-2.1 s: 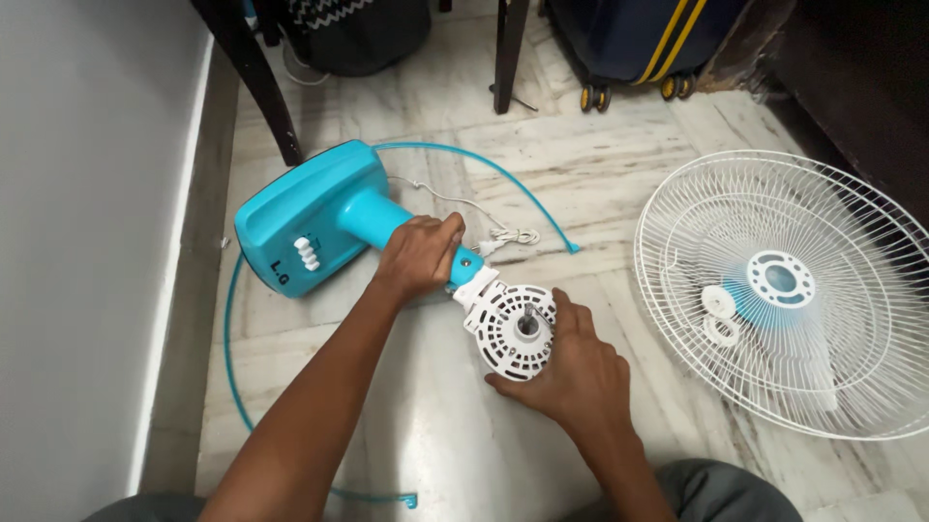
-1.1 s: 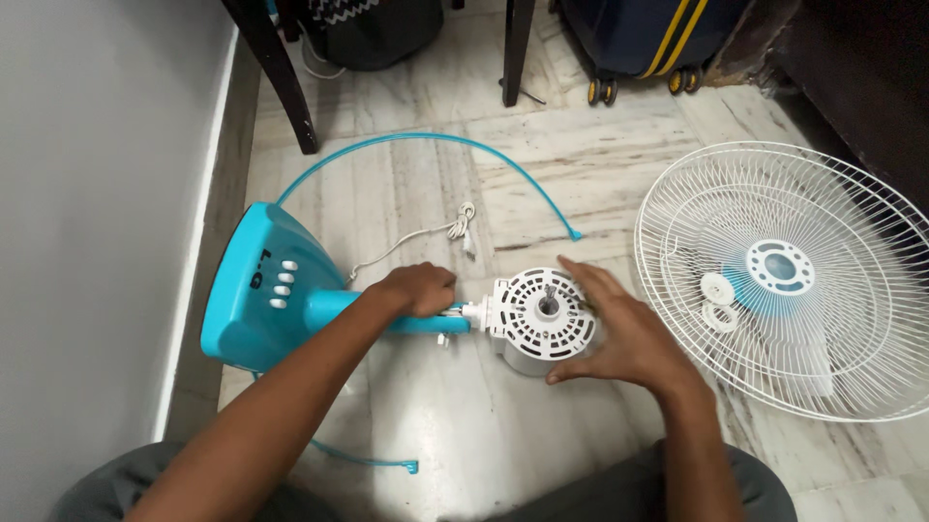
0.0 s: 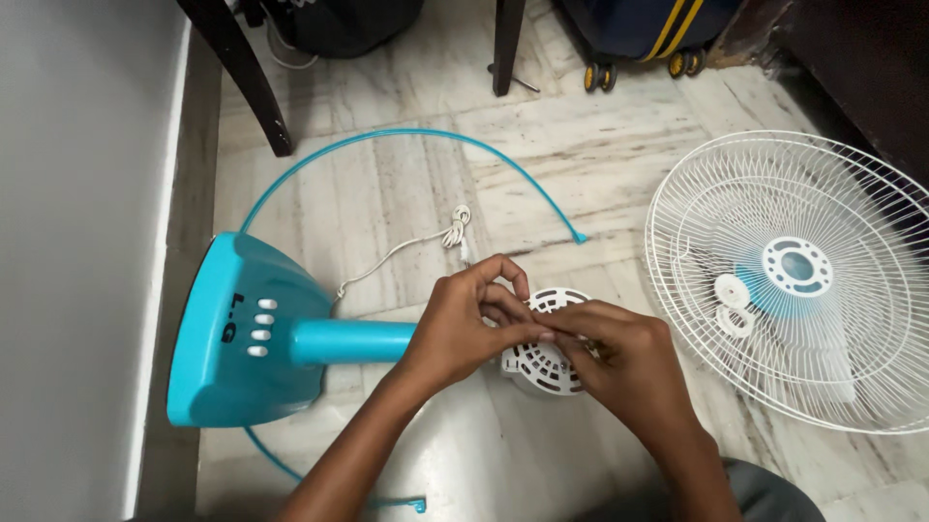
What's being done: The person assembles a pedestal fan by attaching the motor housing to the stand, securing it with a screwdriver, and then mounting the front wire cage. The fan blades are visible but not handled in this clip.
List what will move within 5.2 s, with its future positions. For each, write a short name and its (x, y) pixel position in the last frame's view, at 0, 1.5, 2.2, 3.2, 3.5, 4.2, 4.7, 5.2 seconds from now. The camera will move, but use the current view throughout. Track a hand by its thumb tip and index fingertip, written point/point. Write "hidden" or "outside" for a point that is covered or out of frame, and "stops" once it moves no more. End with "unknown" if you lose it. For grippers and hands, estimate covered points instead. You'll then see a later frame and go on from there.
yellow-handled screwdriver: (586, 345) (566, 373) (568, 381) (586, 364) (617, 350) (616, 339) (617, 323) (619, 319)
left hand: (547, 332)/(523, 300) (535, 414)/(551, 284) (534, 385)/(529, 327) (540, 351)/(538, 331) (542, 345)/(549, 329) (543, 343)/(547, 329) (545, 334)/(545, 316) (540, 319)/(544, 307)
right hand: (552, 340)/(542, 312) (548, 361)/(558, 340) (552, 370)/(556, 345) (560, 366)/(563, 333) (573, 354)/(598, 332) (592, 350)/(603, 326) (592, 335)/(600, 334) (589, 329)/(592, 331)

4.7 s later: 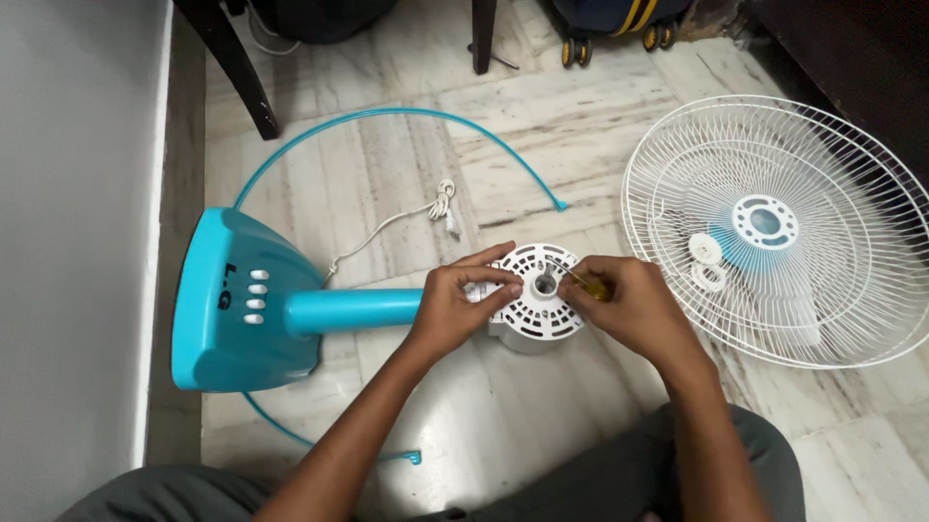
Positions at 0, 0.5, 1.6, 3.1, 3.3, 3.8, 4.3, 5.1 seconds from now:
left hand: (517, 295)/(518, 279) (513, 282)/(517, 272) (513, 287)/(520, 262) (520, 358)/(507, 254) stops
right hand: (561, 293)/(569, 293) (558, 289)/(563, 292) (558, 290)/(561, 290) (541, 300)/(542, 293) (540, 297)/(539, 291) stops

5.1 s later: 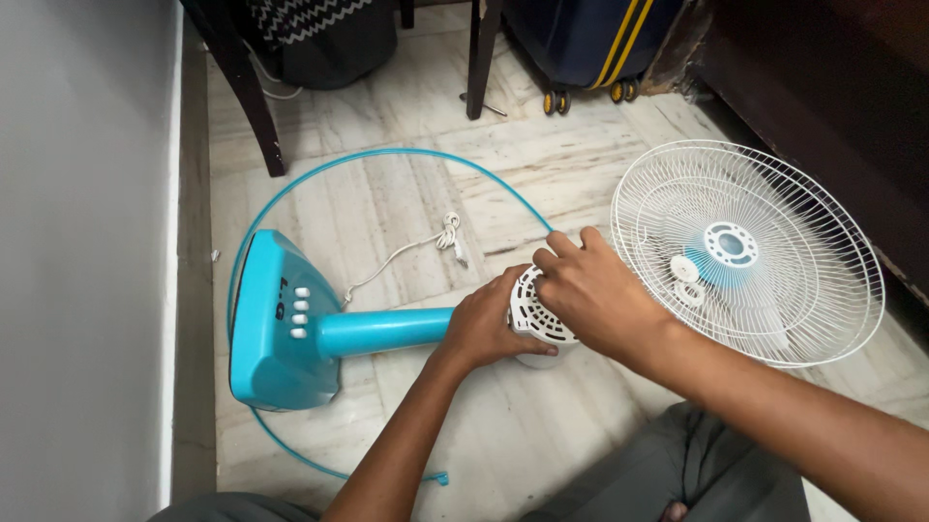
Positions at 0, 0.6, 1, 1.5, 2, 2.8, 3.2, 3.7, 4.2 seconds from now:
right hand: (567, 299)/(567, 296) (567, 290)/(539, 270) (558, 287)/(568, 280) (551, 278)/(544, 272) (556, 280)/(540, 267) (547, 289)/(558, 287) (554, 281)/(546, 275) (563, 295)/(552, 280) (567, 289)/(558, 281)

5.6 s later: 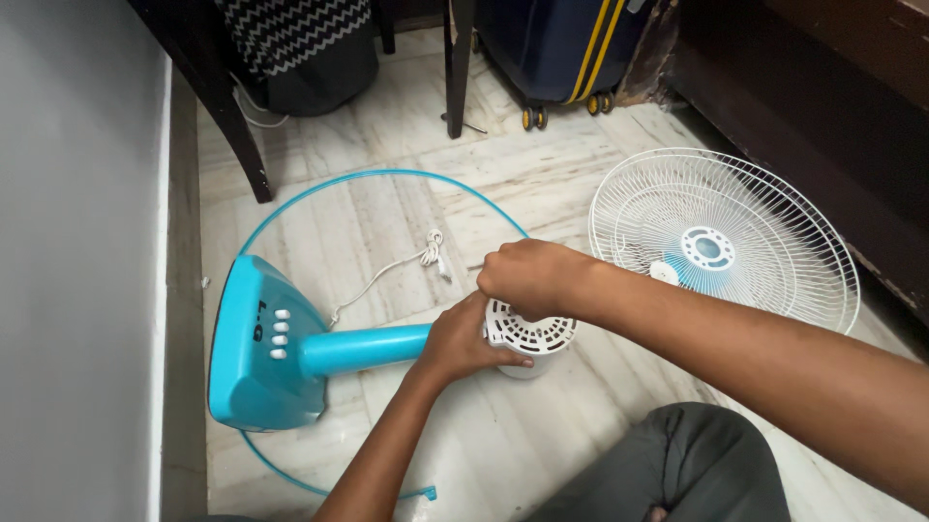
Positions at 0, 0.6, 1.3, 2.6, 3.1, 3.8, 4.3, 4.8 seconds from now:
yellow-handled screwdriver: hidden hidden hidden (578, 295) (575, 287) (644, 310) (671, 303) (714, 294)
white wire fan cage with ring hub: (707, 248) (707, 248) (707, 248) (707, 248) (707, 248) (707, 248) (719, 245) (705, 224)
left hand: (529, 370)/(505, 293) (531, 371)/(505, 288) (529, 375)/(505, 293) (419, 340)/(425, 313) (417, 331)/(424, 305) (430, 341)/(426, 292) (406, 329)/(418, 282) (406, 327)/(429, 285)
right hand: (527, 299)/(518, 292) (535, 321)/(517, 298) (531, 308)/(522, 294) (529, 329)/(552, 242) (532, 329)/(551, 238) (632, 321)/(640, 311) (671, 292)/(678, 281) (702, 274)/(701, 263)

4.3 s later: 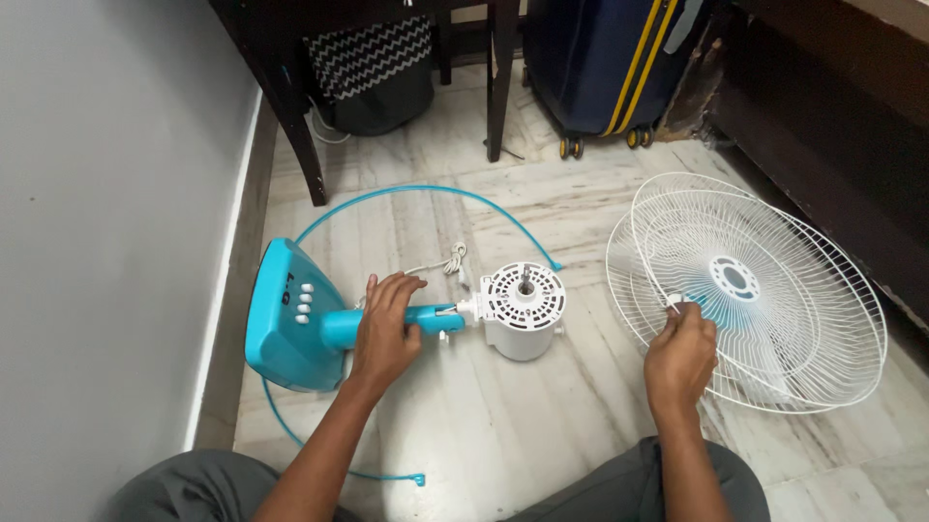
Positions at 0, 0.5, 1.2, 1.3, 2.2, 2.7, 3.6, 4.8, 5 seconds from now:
yellow-handled screwdriver: (666, 329) (694, 316) hidden hidden (595, 330) stops
white wire fan cage with ring hub: (733, 278) (708, 253) (508, 205) (495, 198) (477, 221) (499, 258) (520, 273) (515, 255) (511, 255)
left hand: (406, 325)/(421, 283) (404, 322)/(427, 285) (393, 264)/(394, 227) (386, 278)/(384, 227) (335, 283)/(367, 246) (334, 284)/(384, 257) (344, 254)/(388, 254) (339, 256)/(411, 235) (323, 246)/(402, 249)
right hand: (673, 319)/(682, 309) (690, 299)/(691, 288) (542, 350)/(520, 335) (546, 352)/(525, 334) (590, 343)/(605, 330) (717, 266)/(622, 256) (718, 280)/(664, 267) (718, 253)/(644, 240) (698, 270)/(629, 237)

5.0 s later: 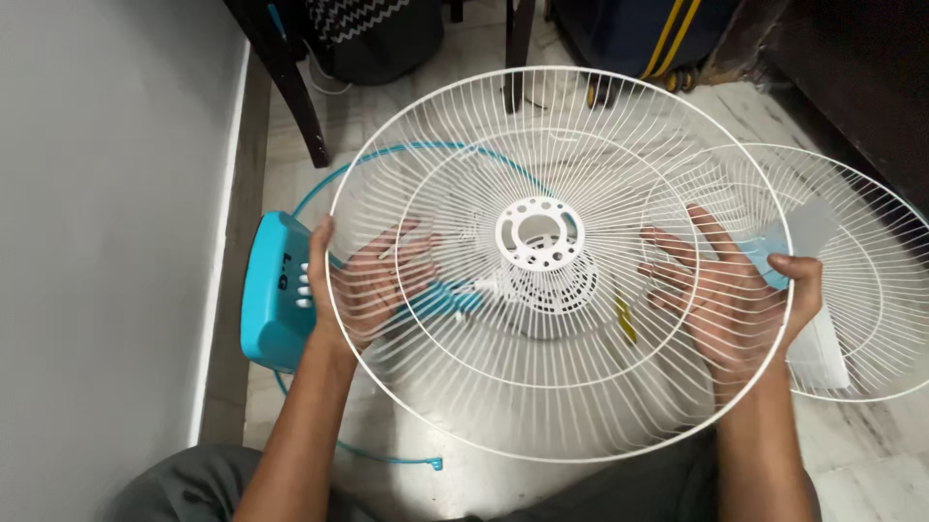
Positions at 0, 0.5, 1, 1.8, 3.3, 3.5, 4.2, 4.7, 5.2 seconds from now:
white wire fan cage with ring hub: (540, 233) (528, 175) (550, 252) (540, 235) (555, 273) stops
left hand: (324, 224)/(414, 225) (362, 246)/(376, 205) (354, 234)/(412, 213) (340, 243)/(382, 205) (394, 288)/(401, 238) (398, 290)/(402, 239) (406, 301)/(407, 249) (409, 312)/(410, 262) (411, 302)/(413, 257)
right hand: (778, 262)/(683, 215) (727, 282)/(675, 227) (861, 258)/(697, 218) (841, 263)/(709, 243) (769, 254)/(706, 247) (773, 252)/(709, 244) (771, 232)/(709, 230) (777, 222)/(712, 222) (761, 251)/(716, 244)

